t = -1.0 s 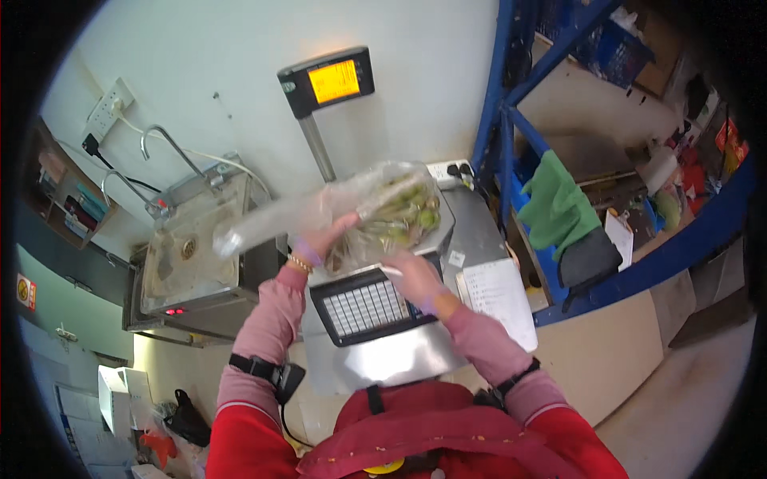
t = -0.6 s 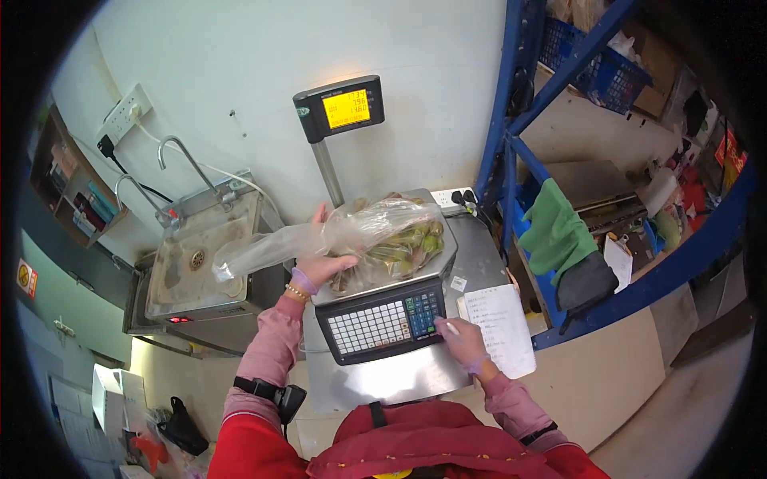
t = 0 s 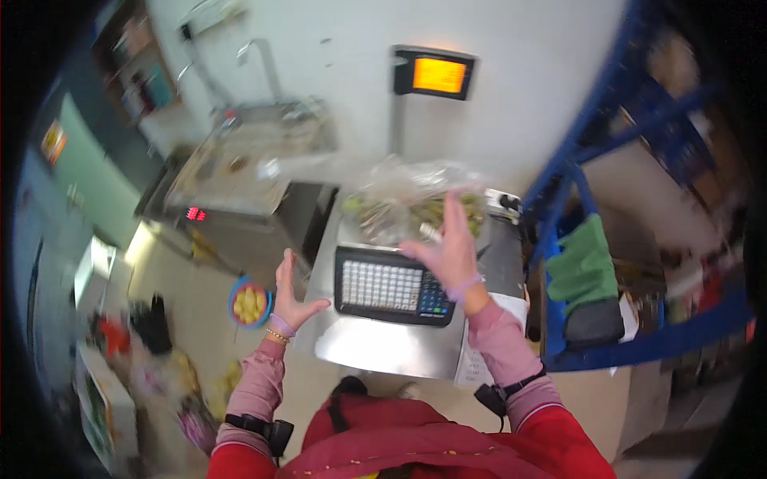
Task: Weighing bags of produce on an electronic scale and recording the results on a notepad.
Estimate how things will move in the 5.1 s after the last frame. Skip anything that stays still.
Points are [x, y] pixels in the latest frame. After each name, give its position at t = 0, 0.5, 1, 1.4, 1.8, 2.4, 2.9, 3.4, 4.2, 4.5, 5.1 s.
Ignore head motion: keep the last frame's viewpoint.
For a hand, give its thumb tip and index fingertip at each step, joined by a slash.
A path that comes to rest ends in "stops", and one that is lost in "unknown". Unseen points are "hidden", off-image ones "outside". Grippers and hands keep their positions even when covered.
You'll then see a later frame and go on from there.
clear plastic bag of green-brown vegetables: [411, 210] [407, 215] [272, 234] [151, 283] [114, 279] [88, 294] [74, 304] [60, 348] [93, 448] [88, 438] hidden
white pen: [430, 234] hidden hidden hidden hidden hidden [73, 280] [55, 334] [94, 439] [87, 406] [87, 309]
left hand: [332, 306]/[288, 251] [217, 443]/[203, 444] unknown
right hand: [410, 244]/[456, 193] [447, 158]/[435, 143] [236, 114]/[246, 118] [141, 229]/[147, 231] [99, 238]/[102, 239] [78, 271]/[80, 272] [67, 284]/[69, 284] [48, 335]/[50, 337] [93, 438]/[94, 437] [90, 422]/[91, 420] [86, 325]/[90, 324]

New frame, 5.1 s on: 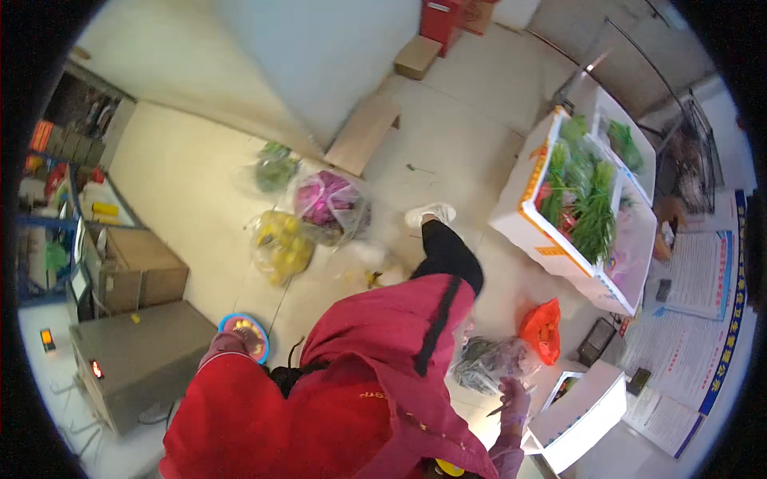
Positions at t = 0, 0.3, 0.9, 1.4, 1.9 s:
white pen: [499, 410] [408, 388] [161, 250] [115, 239] [106, 164]
left hand: [255, 339]/[256, 336] [251, 320]/[251, 321] [209, 372]/[215, 372] [170, 321]/[177, 324] [139, 265]/[144, 269]
right hand: [523, 375]/[512, 376] [509, 385]/[489, 386] [157, 255]/[160, 260] [115, 246]/[118, 249] [105, 173]/[109, 176]

